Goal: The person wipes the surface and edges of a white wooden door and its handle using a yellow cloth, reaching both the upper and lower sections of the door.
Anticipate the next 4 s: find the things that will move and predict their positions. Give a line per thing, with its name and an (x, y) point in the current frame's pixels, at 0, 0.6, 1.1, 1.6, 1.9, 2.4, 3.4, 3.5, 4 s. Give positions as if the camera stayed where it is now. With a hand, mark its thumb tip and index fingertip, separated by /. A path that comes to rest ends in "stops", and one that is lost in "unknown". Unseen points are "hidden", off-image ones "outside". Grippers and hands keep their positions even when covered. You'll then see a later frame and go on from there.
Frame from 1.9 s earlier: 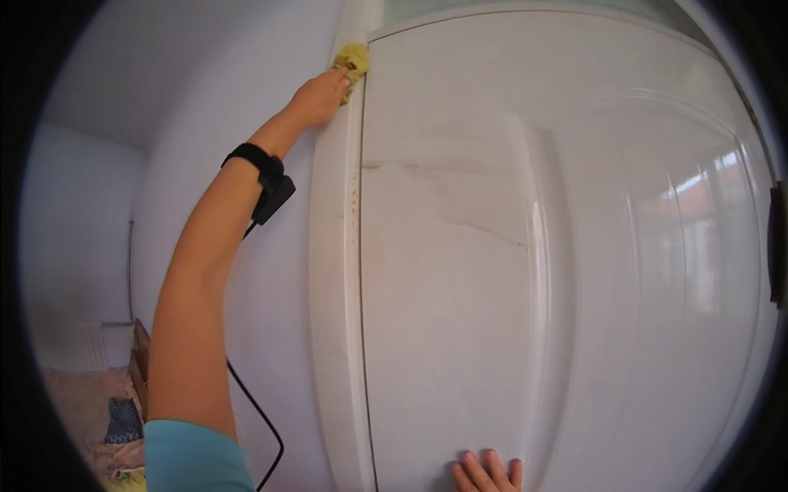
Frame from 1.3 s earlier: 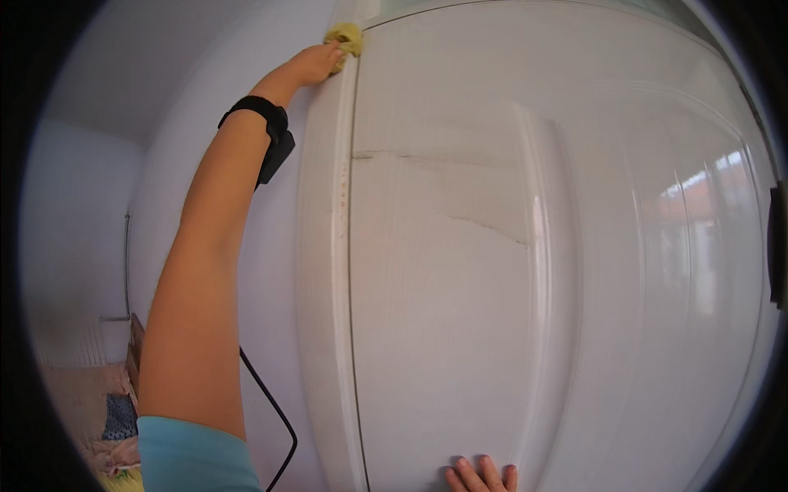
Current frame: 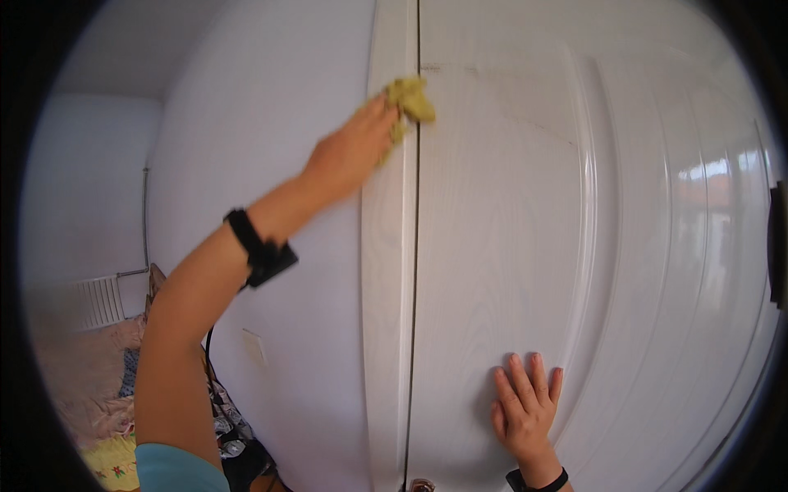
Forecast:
yellow cloth: (408, 106) (420, 239) (448, 50) (521, 89) (524, 56) (496, 49) (513, 281) (517, 282) (548, 225)
left hand: (381, 142)/(391, 111) (411, 267)/(429, 246) (464, 66)/(466, 44) (514, 118)/(545, 89) (532, 81)/(545, 55) (505, 71)/(512, 47) (507, 312)/(514, 269) (507, 311)/(514, 270) (459, 342)/(469, 298)
right hand: (502, 400)/(500, 372) (507, 394)/(497, 368) (502, 394)/(492, 369) (501, 395)/(493, 368) (499, 395)/(495, 366) (497, 396)/(491, 368) (498, 360)/(523, 309) (497, 345)/(524, 291) (544, 218)/(542, 171)

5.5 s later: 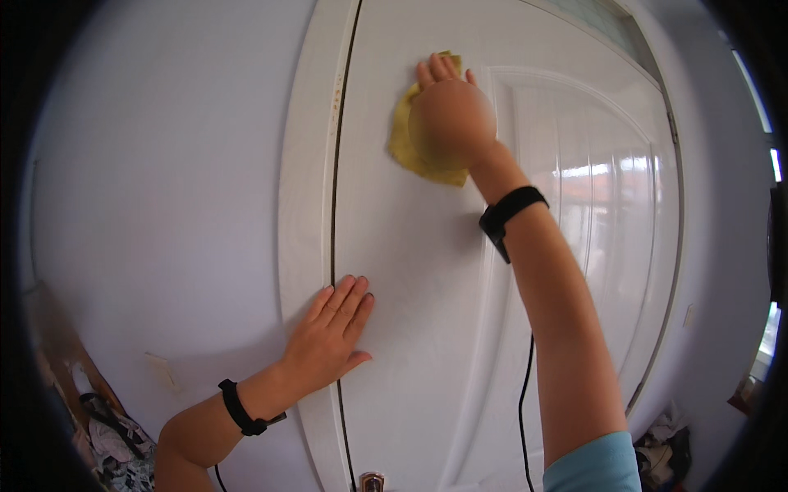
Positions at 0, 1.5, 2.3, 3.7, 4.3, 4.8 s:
yellow cloth: (425, 123) (406, 304) (406, 241) (545, 12) (605, 56) (464, 122)
left hand: (368, 356)/(371, 302) (370, 349)/(389, 315) (387, 250)/(397, 218) (370, 379)/(368, 345) (366, 386)/(365, 347) (360, 379)/(370, 334)
right hand: (427, 98)/(427, 69) (401, 306)/(408, 258) (419, 294)/(401, 258) (530, 29)/(524, 23) (585, 58)/(582, 58) (465, 178)/(458, 140)

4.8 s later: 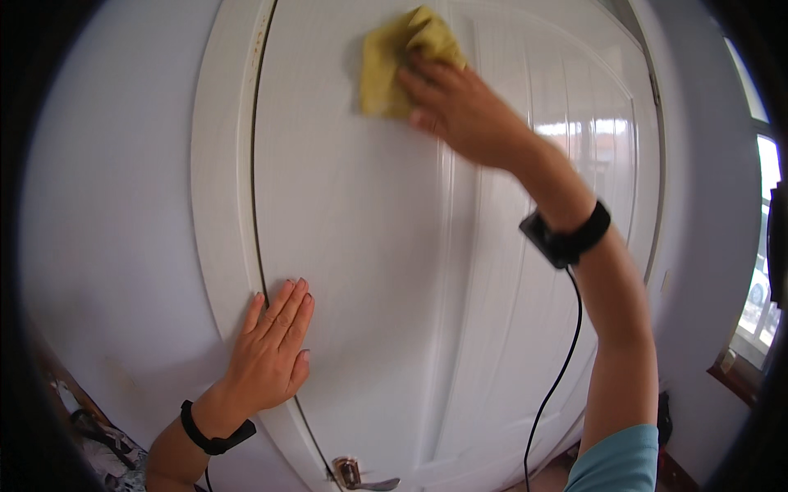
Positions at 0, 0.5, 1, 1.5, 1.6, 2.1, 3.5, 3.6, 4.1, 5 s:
yellow cloth: (406, 61) (391, 328) (296, 193) (324, 353) (315, 275) (293, 232) (269, 306) (283, 359) (333, 214) (386, 225)
left hand: (301, 359)/(305, 308) (172, 436)/(161, 394) (116, 464)/(103, 430) (136, 480)/(146, 490) outside unknown
right hand: (406, 124)/(400, 82) (371, 367)/(368, 332) (295, 248)/(279, 209) (336, 380)/(308, 359) (322, 323)/(297, 292) (298, 283)/(277, 249) (268, 335)/(259, 304) (286, 382)/(276, 356) (315, 253)/(318, 215) (373, 270)/(372, 230)

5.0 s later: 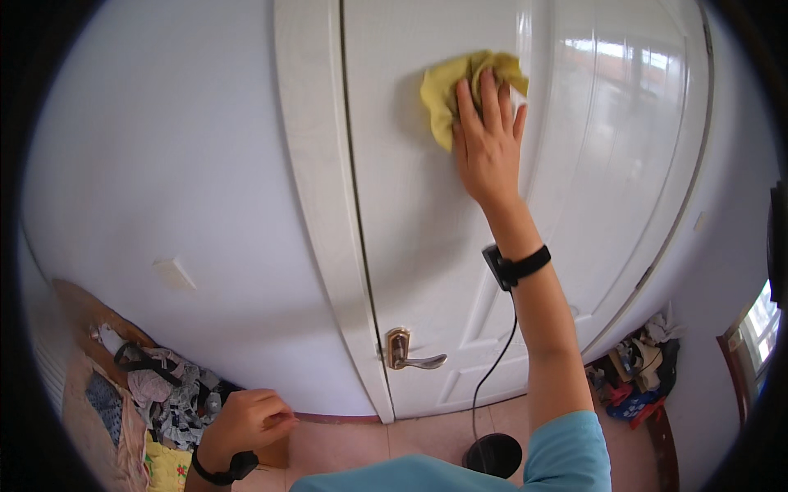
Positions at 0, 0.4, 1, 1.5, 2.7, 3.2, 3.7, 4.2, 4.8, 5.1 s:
yellow cloth: (470, 90) (442, 271) (508, 100) (554, 114) (568, 174) (498, 226) (606, 159) (586, 117) (589, 220) (588, 221)
left hand: (296, 423)/(285, 418) (320, 410)/(308, 406) (328, 409)/(317, 405) (340, 408)/(329, 404) (437, 165)/(450, 134) (444, 166)/(456, 134) (433, 163)/(446, 127) (410, 163)/(418, 124) (418, 163)/(428, 125) (418, 165)/(433, 126)
right hand: (455, 134)/(457, 93) (444, 283)/(434, 258) (493, 131)/(508, 96) (532, 135)/(548, 103) (538, 192)/(565, 168) (469, 246)/(494, 216) (577, 175)/(600, 152) (566, 143)/(584, 109) (565, 240)/(587, 217) (566, 234)/(587, 210)

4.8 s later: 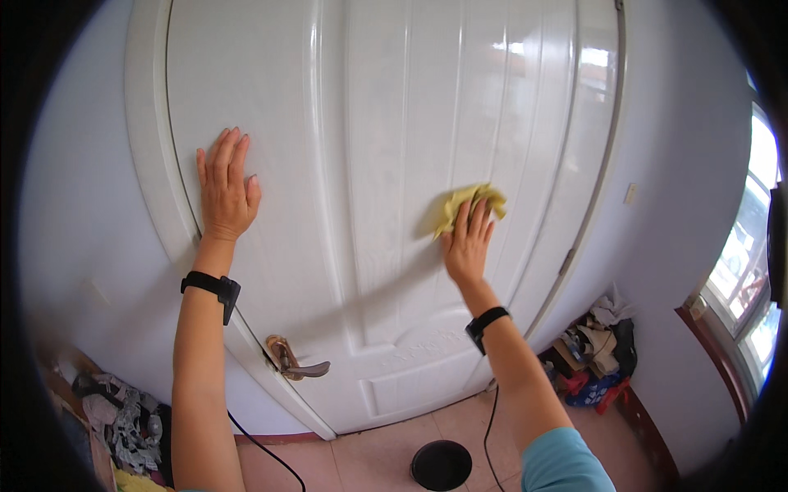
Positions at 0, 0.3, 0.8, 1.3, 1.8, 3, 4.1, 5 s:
yellow cloth: (469, 207) (467, 207) (490, 92) (488, 211) (528, 9) (540, 2) (540, 90) (575, 77)
left hand: (247, 173)/(245, 137) (250, 175)/(250, 137) (236, 173)/(240, 134) (376, 151)/(368, 119) (377, 157)/(367, 126) (385, 166)/(375, 134) (370, 164)/(361, 132) (359, 163)/(351, 129)
right hand: (444, 232)/(465, 203) (444, 225)/(464, 196) (468, 121)/(485, 88) (488, 232)/(488, 203) (506, 31)/(517, 6) (517, 15)/outside (523, 119)/(536, 88) (557, 94)/(570, 73)

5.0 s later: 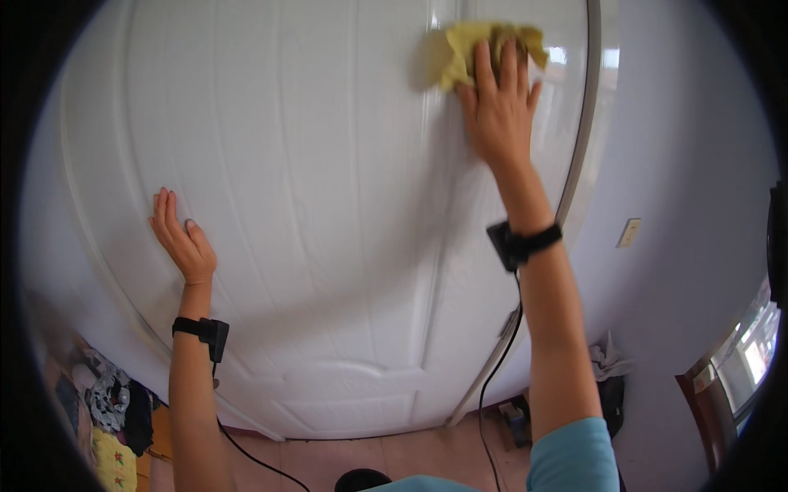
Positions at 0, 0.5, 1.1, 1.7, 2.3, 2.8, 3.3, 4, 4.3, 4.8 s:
yellow cloth: (491, 52) (479, 242) (519, 227) (556, 128) (490, 253) (442, 281) (571, 194) (577, 114) (580, 109) (571, 125)
left hand: (186, 220)/(171, 191) (180, 220)/(167, 190) (176, 221)/(163, 190) (172, 223)/(160, 192) (181, 216)/(167, 187) (201, 220)/(177, 187) (213, 222)/(168, 189) (195, 232)/(156, 195) unknown
right hand: (460, 85)/(481, 47) (452, 269)/(471, 235) (489, 247)/(516, 217) (522, 154)/(550, 124) (463, 273)/(486, 245) (444, 303)/(435, 278) (557, 222)/(565, 195) (569, 144)/(576, 112) (567, 138)/(576, 107) (564, 151)/(570, 121)

